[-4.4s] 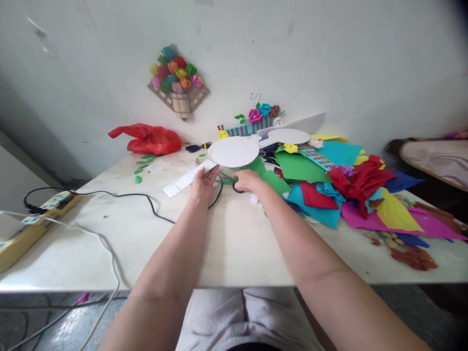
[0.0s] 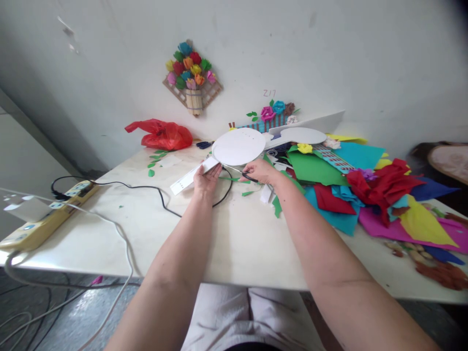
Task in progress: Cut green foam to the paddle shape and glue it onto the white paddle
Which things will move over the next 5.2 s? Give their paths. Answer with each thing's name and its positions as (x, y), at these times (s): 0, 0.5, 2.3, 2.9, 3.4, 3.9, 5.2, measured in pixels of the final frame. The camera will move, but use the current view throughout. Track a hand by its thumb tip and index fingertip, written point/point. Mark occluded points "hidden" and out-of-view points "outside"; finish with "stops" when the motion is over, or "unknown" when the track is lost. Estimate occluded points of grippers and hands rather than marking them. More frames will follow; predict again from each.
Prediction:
white paddle cutout: (233, 149) (234, 149) (242, 151) (241, 152) (242, 149) stops

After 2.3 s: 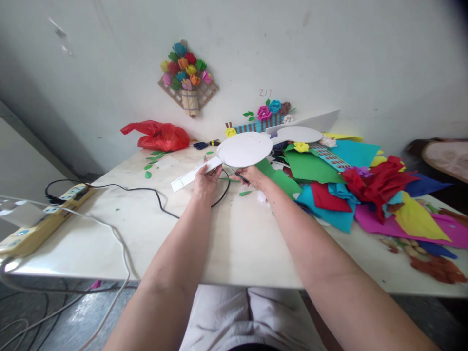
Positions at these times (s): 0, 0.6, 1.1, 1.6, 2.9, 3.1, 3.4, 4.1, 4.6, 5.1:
white paddle cutout: (238, 151) (238, 152) (238, 149) (238, 149) (239, 148) (239, 148) (239, 148) (226, 148) (227, 147) (242, 146)
left hand: (208, 166)/(208, 160) (208, 165)/(207, 160) (207, 166)/(206, 159) (207, 165)/(206, 157) (209, 164)/(207, 155) (208, 164)/(207, 155) (209, 163)/(208, 155) (199, 164)/(198, 157) (199, 164)/(199, 157) (210, 164)/(211, 155)

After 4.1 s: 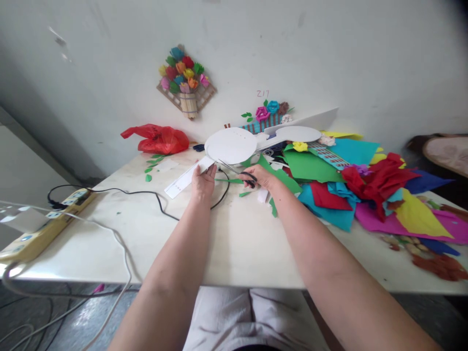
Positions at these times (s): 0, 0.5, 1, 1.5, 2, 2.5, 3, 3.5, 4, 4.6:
white paddle cutout: (225, 149) (226, 149) (241, 147) (246, 148) (248, 148) (248, 147) (241, 145) (230, 149) stops
black-handled scissors: (239, 174) (244, 181) hidden hidden hidden hidden hidden (245, 185) stops
left hand: (199, 166)/(197, 159) (199, 166)/(199, 159) (209, 166)/(211, 156) (213, 165)/(214, 155) (214, 165)/(218, 156) (212, 165)/(218, 155) (208, 165)/(210, 155) (200, 168)/(201, 160) (208, 163)/(213, 164) (215, 166)/(216, 167)
right hand: (236, 178)/(244, 183) (246, 183)/(250, 181) (229, 166)/(229, 166) (231, 166)/(232, 166) (232, 166)/(233, 166) (228, 166)/(229, 167) (230, 171)/(230, 173) (239, 166)/(238, 165) (234, 165)/(232, 168) (236, 165)/(232, 167)

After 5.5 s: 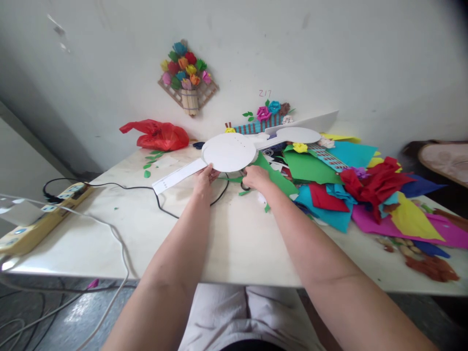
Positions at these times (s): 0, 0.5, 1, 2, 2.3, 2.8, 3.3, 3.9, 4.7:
white paddle cutout: (224, 155) (221, 154) (220, 155) (215, 161) (212, 160) (205, 154) (223, 158) (225, 163) (221, 154)
black-handled scissors: (244, 184) (242, 182) (243, 178) (245, 180) (247, 180) (249, 174) (242, 173) (242, 175) (231, 178)
left hand: (213, 163)/(211, 165) (212, 163)/(210, 165) (211, 163)/(210, 165) (209, 167)/(208, 169) (206, 166)/(204, 167) (199, 164)/(197, 164) (212, 165)/(209, 166) (203, 164)/(208, 166) (197, 164)/(204, 163)
right hand: (247, 179)/(245, 177) (246, 183)/(243, 180) (246, 183)/(246, 178) (248, 184)/(245, 179) (251, 183)/(249, 178) (255, 180)/(250, 179) (238, 177)/(249, 181) (232, 178)/(246, 180) (222, 182)/(233, 184)

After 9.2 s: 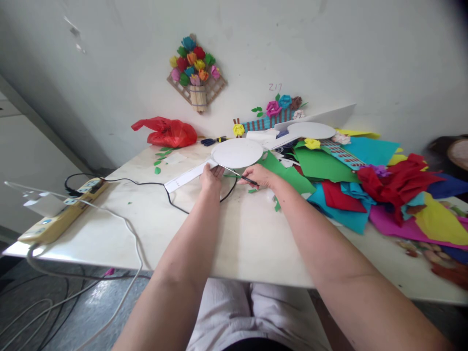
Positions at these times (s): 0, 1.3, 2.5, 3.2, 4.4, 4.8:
white paddle cutout: (232, 155) (231, 155) (232, 156) (231, 154) (238, 151) (239, 149)
black-handled scissors: (241, 176) (238, 176) (236, 176) (236, 176) (256, 179) (257, 181)
right hand: (234, 183)/(243, 183) (231, 183)/(239, 182) (232, 182)/(239, 180) (233, 181)/(239, 178) (259, 182)/(261, 177) (253, 158)/(254, 163)

